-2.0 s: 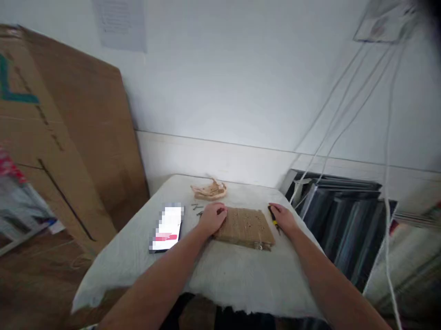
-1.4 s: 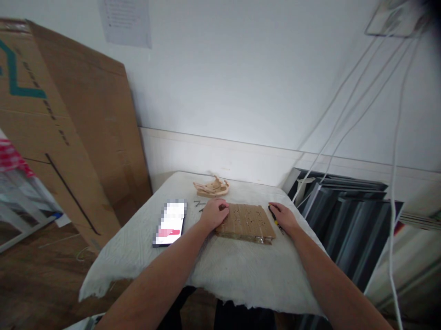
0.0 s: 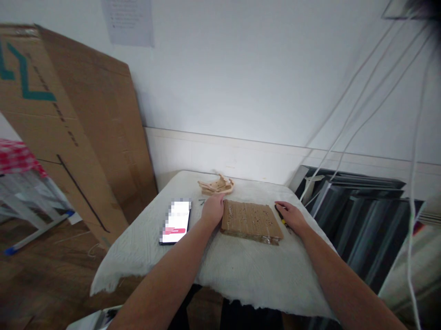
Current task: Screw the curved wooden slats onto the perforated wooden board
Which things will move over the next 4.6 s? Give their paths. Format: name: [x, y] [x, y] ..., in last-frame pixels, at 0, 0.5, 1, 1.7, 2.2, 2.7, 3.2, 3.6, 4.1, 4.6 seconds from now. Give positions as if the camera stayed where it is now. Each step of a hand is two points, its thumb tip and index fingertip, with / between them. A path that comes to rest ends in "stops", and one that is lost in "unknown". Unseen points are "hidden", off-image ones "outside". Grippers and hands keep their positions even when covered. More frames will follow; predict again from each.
curved wooden slat: [216, 187] [216, 187] [216, 187] [214, 184] [215, 174] [241, 185] [245, 194] [251, 196] [244, 202] [244, 200]
left hand: [222, 199]/[226, 194] [221, 200]/[227, 195] [213, 193]/[210, 186] [209, 189]/[209, 191] [207, 177]/[210, 177] [235, 194]/[234, 194] [239, 209]/[235, 207] [234, 205]/[235, 206] [220, 196]/[228, 189] [229, 196]/[227, 200]

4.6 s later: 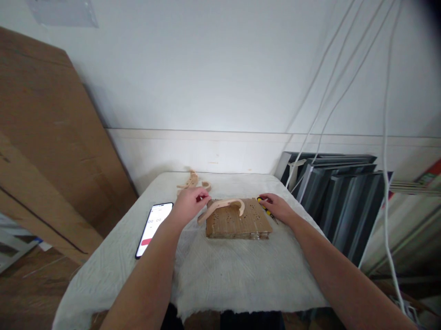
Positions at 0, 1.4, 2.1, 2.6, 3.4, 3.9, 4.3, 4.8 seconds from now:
curved wooden slat: [220, 204] [217, 222] [219, 218] [210, 210] [213, 217] [219, 210] [211, 210] [212, 205]
yellow and black screwdriver: [266, 210] [266, 210] [266, 210] [264, 189] [220, 195] [221, 201] [216, 202] [221, 180]
left hand: [210, 198]/[209, 202] [215, 203]/[211, 212] [228, 208]/[220, 207] [209, 214]/[210, 194] [223, 210]/[218, 197] [212, 206]/[219, 208] [210, 202]/[217, 204] [195, 201]/[201, 204]
right hand: [260, 201]/[258, 197] [259, 201]/[258, 198] [259, 201]/[259, 197] [263, 190]/[259, 191] [219, 206]/[219, 210] [223, 205]/[222, 209] [215, 209]/[213, 209] [219, 190]/[219, 190]

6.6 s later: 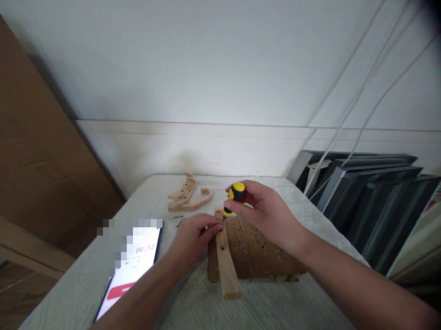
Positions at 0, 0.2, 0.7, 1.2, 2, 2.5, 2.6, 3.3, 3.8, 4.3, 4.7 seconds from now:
yellow and black screwdriver: [233, 200] [233, 200] [230, 203] [228, 202] [229, 205] [229, 206] [230, 205] [229, 206] [227, 209] [225, 211] [230, 209]
right hand: [224, 203]/[227, 201] [224, 204]/[227, 203] [221, 208]/[225, 203] [235, 197]/[222, 183] [229, 200]/[224, 188] [236, 202]/[222, 188] [239, 203]/[224, 191] [236, 199]/[223, 187] [228, 208]/[220, 198] [228, 206]/[217, 194] [230, 202]/[227, 195]

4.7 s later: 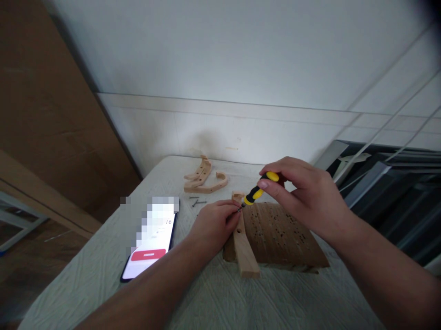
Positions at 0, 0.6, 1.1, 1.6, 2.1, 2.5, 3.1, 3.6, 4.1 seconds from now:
yellow and black screwdriver: [257, 191] [255, 188] [257, 186] [256, 188] [255, 185] [252, 184] [250, 187] stops
right hand: [259, 183]/[253, 176] [256, 184]/[255, 176] [261, 175]/[258, 161] [261, 176]/[257, 156] [261, 178]/[253, 158] [259, 182]/[250, 157] [252, 189]/[248, 167] [256, 184]/[252, 158] [258, 183]/[247, 168]

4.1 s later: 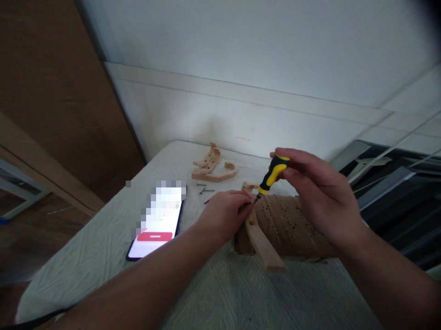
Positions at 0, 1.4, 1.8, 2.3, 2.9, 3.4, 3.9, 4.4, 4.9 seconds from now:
yellow and black screwdriver: [270, 177] [278, 174] [280, 176] [272, 174] [275, 174] [278, 175] [271, 174] [270, 173] [255, 172]
right hand: [283, 172]/[273, 154] [275, 174]/[280, 172] [275, 175]/[281, 172] [264, 181]/[270, 174] [273, 176]/[277, 142] [274, 175]/[274, 147] [274, 170]/[269, 151] [267, 172]/[268, 158] [251, 189]/[246, 182]

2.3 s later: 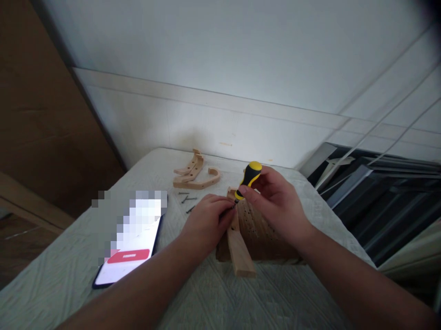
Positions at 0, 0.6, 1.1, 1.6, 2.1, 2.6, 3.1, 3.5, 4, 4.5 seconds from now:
yellow and black screwdriver: [247, 182] [249, 181] [251, 183] [244, 182] [243, 181] [232, 180] [239, 179] [246, 179] [247, 183] [251, 183]
right hand: [240, 189]/[245, 182] [247, 184]/[249, 151] [247, 183]/[245, 156] [246, 179]/[241, 160] [240, 181]/[242, 166] [229, 197]/[224, 190] unknown

